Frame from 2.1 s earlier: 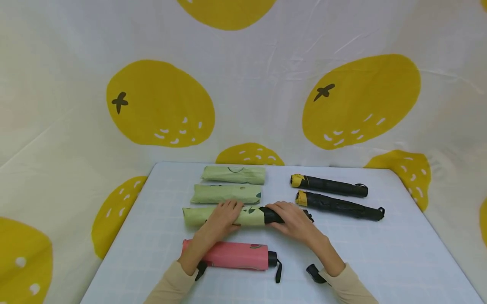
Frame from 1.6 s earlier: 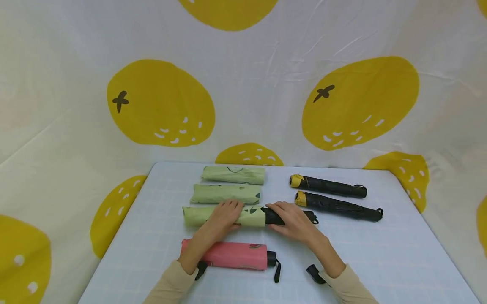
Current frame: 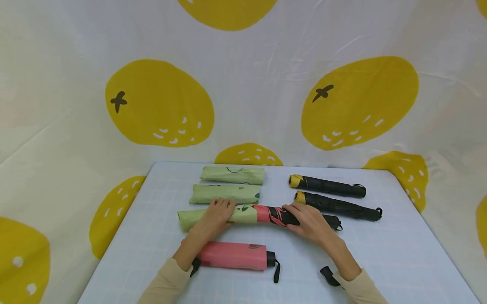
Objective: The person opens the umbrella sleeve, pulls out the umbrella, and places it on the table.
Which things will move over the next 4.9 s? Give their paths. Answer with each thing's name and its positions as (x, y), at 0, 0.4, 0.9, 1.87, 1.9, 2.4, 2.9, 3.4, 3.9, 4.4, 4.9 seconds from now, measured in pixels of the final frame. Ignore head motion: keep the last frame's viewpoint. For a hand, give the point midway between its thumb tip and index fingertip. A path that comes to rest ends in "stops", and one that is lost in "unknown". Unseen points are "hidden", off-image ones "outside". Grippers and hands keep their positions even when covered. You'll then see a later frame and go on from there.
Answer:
black umbrella with pink tip: (297, 219) (305, 218) (316, 221) (332, 223) stops
left hand: (234, 217) (234, 219) (236, 218) (235, 217) (235, 217) (237, 221) (240, 227) (244, 234) (249, 242) (253, 252) (253, 260)
right hand: (285, 219) (295, 218) (307, 221) (322, 222) (322, 222) (320, 225) (313, 228) (304, 238) (290, 246) (278, 253) (275, 259)

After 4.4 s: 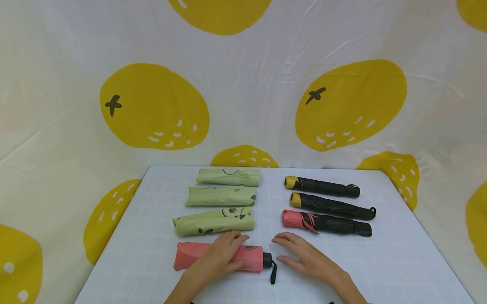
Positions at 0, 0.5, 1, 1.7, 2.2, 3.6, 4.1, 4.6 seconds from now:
pink umbrella sleeve: (219, 257) (219, 257) (219, 257) (218, 256) (219, 255) (224, 252) (226, 252) (228, 252)
black umbrella with yellow-red tip: (267, 260) (267, 260) (267, 259) (267, 255) (268, 251) (273, 248) (276, 246) (279, 246)
left hand: (249, 253) (249, 261) (250, 263) (249, 258) (243, 257) (243, 254) stops
right hand: (275, 254) (271, 260) (269, 263) (262, 259) (262, 254) (265, 249) (268, 247) (272, 248)

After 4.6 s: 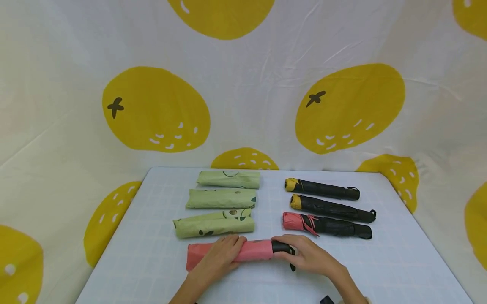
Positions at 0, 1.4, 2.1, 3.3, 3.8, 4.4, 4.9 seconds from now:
left hand: (242, 256) (237, 254) (234, 249) stops

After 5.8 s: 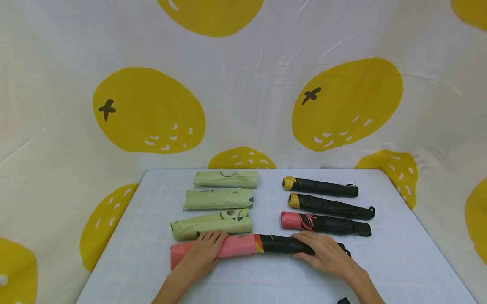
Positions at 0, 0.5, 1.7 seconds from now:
black umbrella with yellow-red tip: (301, 246) (308, 246) (328, 246)
right hand: (293, 250) (304, 250) (322, 248)

